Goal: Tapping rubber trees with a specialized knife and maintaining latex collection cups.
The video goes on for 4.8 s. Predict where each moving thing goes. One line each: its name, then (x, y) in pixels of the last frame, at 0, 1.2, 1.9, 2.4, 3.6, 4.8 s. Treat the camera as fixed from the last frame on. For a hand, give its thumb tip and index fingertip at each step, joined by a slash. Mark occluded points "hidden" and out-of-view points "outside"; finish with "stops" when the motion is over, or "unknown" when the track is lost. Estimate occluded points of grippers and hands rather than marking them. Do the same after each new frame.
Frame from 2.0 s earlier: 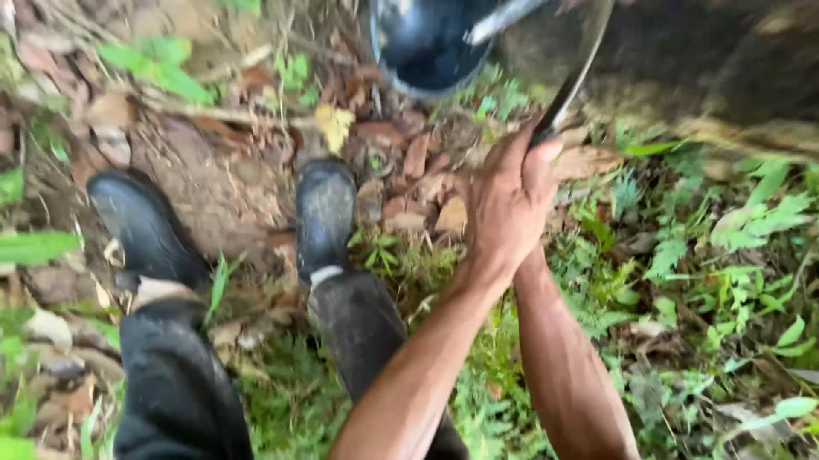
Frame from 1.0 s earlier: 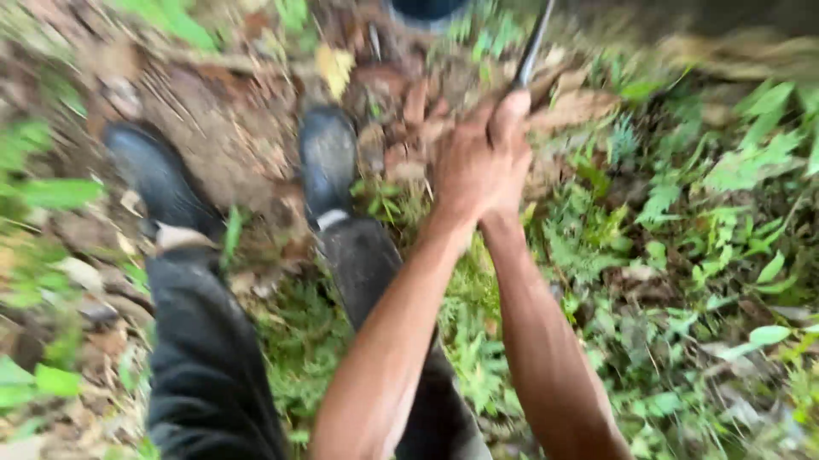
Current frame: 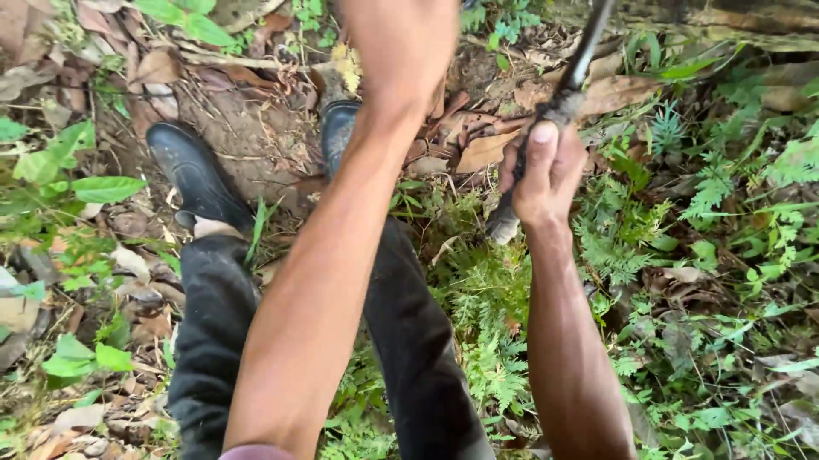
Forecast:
curved tapping knife with wrapped handle: (563, 105) (557, 223) hidden hidden hidden hidden
right hand: (547, 129)/(526, 138) (541, 262)/(495, 244) unknown

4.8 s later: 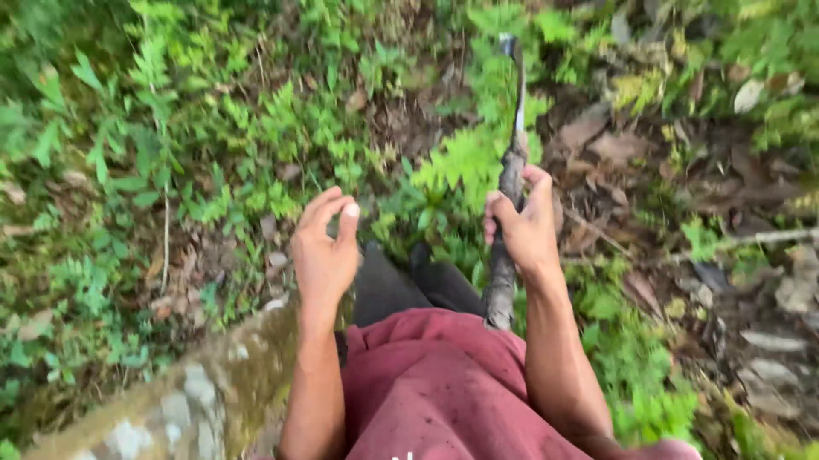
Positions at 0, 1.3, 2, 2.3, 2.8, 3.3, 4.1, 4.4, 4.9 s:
curved tapping knife with wrapped handle: (513, 166) outside outside outside outside outside outside outside outside
left hand: (353, 206)/(347, 199) outside outside outside outside outside outside outside outside
right hand: (493, 192)/(518, 168) outside outside outside outside outside outside outside outside

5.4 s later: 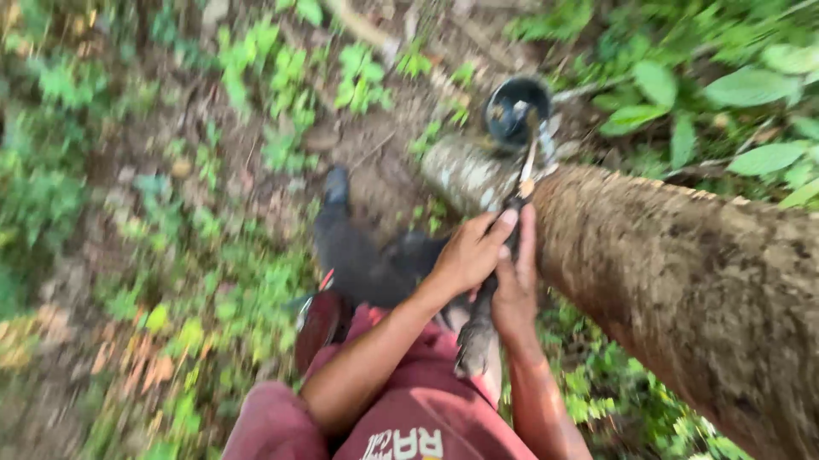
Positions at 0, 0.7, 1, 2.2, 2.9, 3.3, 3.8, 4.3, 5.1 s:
curved tapping knife with wrapped handle: (518, 207) (497, 181) (502, 212) (517, 227) (525, 243) (524, 230) (527, 250) (530, 245) (526, 272)
left hand: (511, 212)/(511, 226) (486, 189)/(483, 199) (491, 211)/(476, 221) (518, 221)/(504, 250) (537, 232)/(512, 259) (532, 218)/(512, 247) (539, 238)/(512, 268) (536, 229)/(518, 261) (529, 258)/(520, 287)
right hand: (501, 246)/(530, 207) (474, 214)/(503, 184) (470, 243)/(510, 224) (482, 238)/(524, 230) (503, 254)/(543, 244) (494, 237)/(536, 228) (509, 255)/(543, 241) (503, 267)/(542, 248) (502, 307)/(534, 281)

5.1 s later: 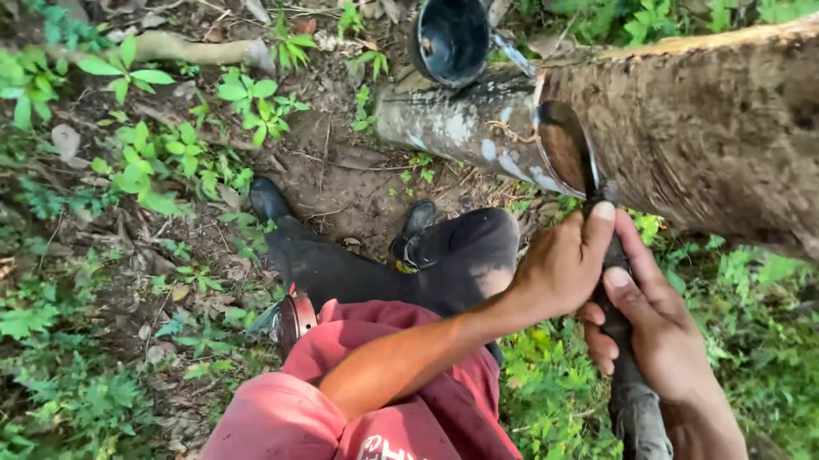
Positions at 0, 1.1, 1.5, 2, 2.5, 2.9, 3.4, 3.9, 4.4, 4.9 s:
curved tapping knife with wrapped handle: (604, 220) (605, 188) (640, 183) (624, 212) (635, 227) (664, 219) (631, 239) (646, 251) (654, 254) (685, 272)
left hand: (604, 211)/(600, 231) (613, 172)/(598, 163) (633, 171)/(622, 176) (632, 223)/(618, 202) (642, 244)/(630, 226) (677, 235)/(661, 234) (630, 243)/(629, 252) (640, 252)/(643, 251) (656, 265)/(656, 264) (685, 283)/(688, 281)
right hand: (612, 276)/(616, 220) (685, 274)/(649, 208) (676, 274)/(672, 203) (682, 281)/(658, 217) (683, 301)/(673, 231) (711, 297)/(686, 214) (667, 315)/(654, 235) (687, 331)/(663, 249) (704, 330)/(678, 251) (742, 345)/(710, 274)

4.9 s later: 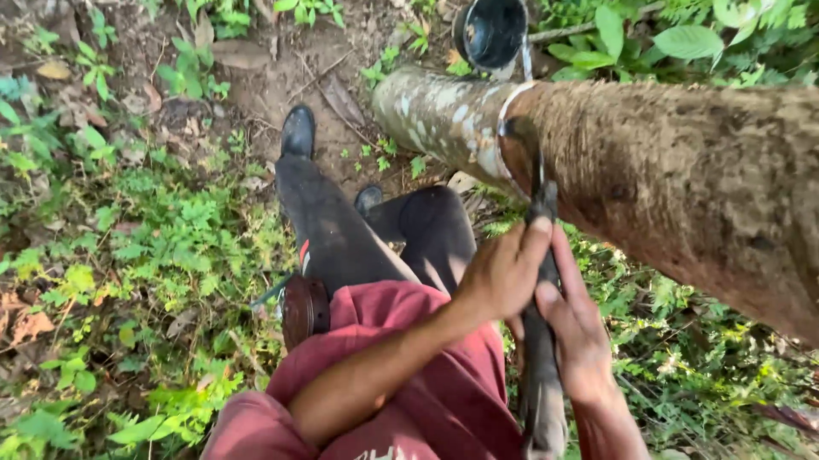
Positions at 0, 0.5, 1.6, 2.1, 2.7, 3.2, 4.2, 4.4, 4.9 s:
curved tapping knife with wrapped handle: (543, 224) (533, 225) (600, 284) (562, 258) (576, 269) (620, 273) (621, 284) (624, 284) (652, 286)
left hand: (539, 225)/(536, 252) (535, 235)/(530, 250) (600, 295)/(604, 287) (559, 266)/(560, 268) (575, 276)/(588, 266) (622, 280)/(634, 274) (614, 297)/(639, 273) (620, 299)/(638, 269) (657, 308)/(668, 282)
right hand: (546, 293)/(557, 239) (545, 307)/(551, 248) (631, 363)/(615, 302) (576, 321)/(575, 266) (602, 332)/(592, 276) (663, 331)/(642, 277) (663, 337)/(637, 289) (671, 331)/(645, 290) (706, 327)/(681, 288)

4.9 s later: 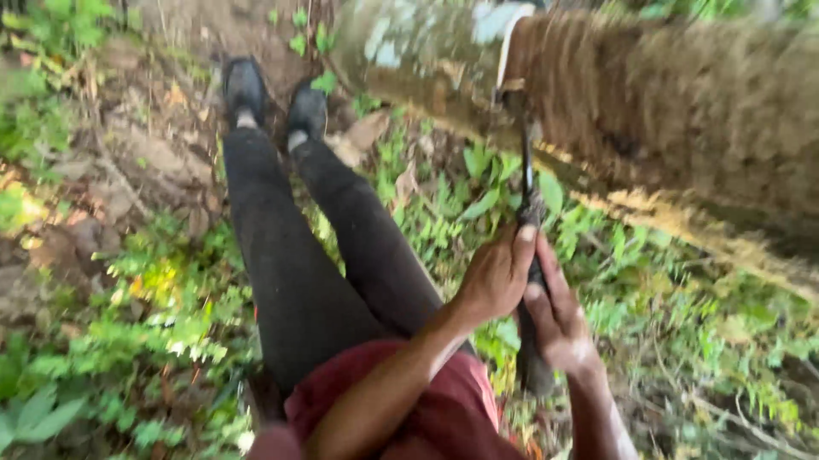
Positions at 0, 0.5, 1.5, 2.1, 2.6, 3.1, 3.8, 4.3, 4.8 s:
curved tapping knife with wrapped handle: (530, 217) (530, 226) outside hidden hidden hidden hidden hidden hidden
left hand: (530, 228)/(532, 233) (527, 242)/(540, 246) outside outside unknown
right hand: (537, 285)/(546, 236) (556, 313)/(550, 255) (371, 37)/outside outside unknown

